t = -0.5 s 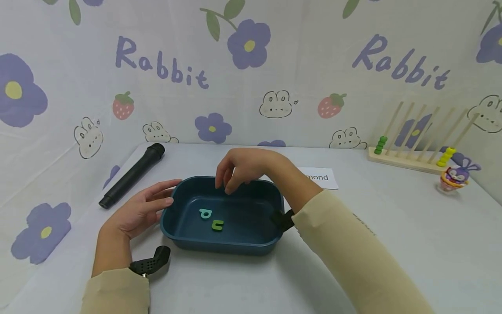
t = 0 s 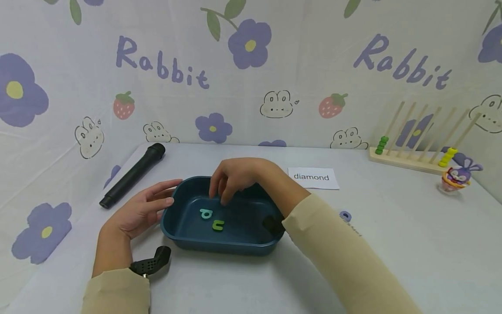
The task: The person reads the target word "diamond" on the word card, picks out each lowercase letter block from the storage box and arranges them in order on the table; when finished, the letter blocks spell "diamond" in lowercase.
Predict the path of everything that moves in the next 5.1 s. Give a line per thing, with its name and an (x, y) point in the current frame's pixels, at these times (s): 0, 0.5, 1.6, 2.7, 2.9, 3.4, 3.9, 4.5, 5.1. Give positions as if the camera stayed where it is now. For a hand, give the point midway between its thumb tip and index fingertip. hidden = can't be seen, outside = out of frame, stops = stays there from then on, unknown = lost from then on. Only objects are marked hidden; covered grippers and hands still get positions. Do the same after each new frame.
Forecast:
green letter n block: (218, 225) (218, 225) (219, 225) (215, 213) (217, 211) (221, 207) (224, 202) (234, 191) (257, 183)
right hand: (225, 197) (224, 208) (228, 219) (226, 209) (226, 206) (229, 203) (232, 200) (241, 191) (260, 184)

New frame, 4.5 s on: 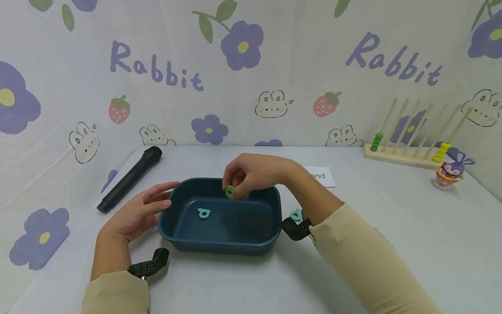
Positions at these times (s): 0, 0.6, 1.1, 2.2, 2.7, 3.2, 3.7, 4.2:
green letter n block: (230, 191) (253, 182) (268, 184) (297, 194) (319, 196) (339, 203) (352, 204) (357, 209)
right hand: (237, 192) (255, 183) (267, 187) (295, 196) (313, 197) (330, 204) (343, 204) (347, 206)

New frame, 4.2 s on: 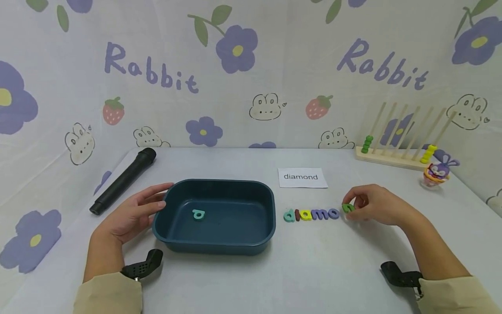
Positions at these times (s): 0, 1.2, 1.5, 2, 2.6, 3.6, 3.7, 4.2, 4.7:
right hand: (339, 206) (340, 210) (340, 208) (323, 186) (294, 173) (242, 170) (237, 172) (221, 182) (212, 191)

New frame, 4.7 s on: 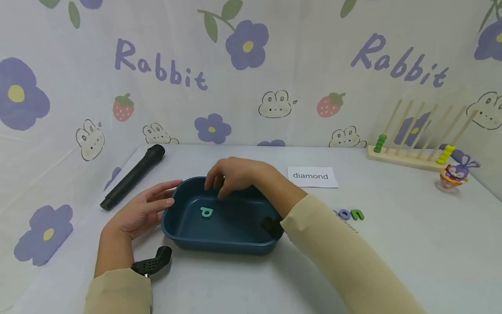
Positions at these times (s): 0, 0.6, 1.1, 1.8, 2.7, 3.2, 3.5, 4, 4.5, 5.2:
teal letter d block: (206, 211) (206, 211) (206, 211) (207, 211) (207, 205) (208, 196) (211, 191) (229, 188) (251, 182) (292, 184)
right hand: (221, 190) (214, 201) (215, 206) (217, 206) (217, 201) (219, 193) (222, 188) (237, 185) (258, 182) (296, 184)

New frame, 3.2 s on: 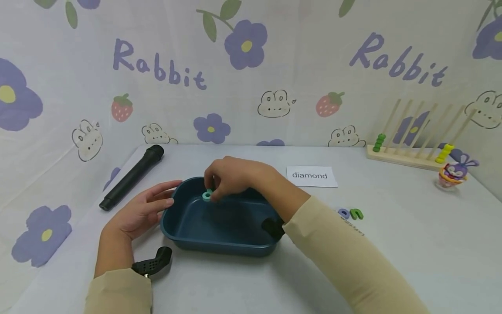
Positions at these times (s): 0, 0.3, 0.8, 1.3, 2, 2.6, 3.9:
teal letter d block: (207, 195) (210, 191) (228, 188) (250, 182) (291, 184) (334, 186) hidden
right hand: (218, 193) (221, 188) (236, 185) (257, 181) (295, 183) (332, 187) unknown

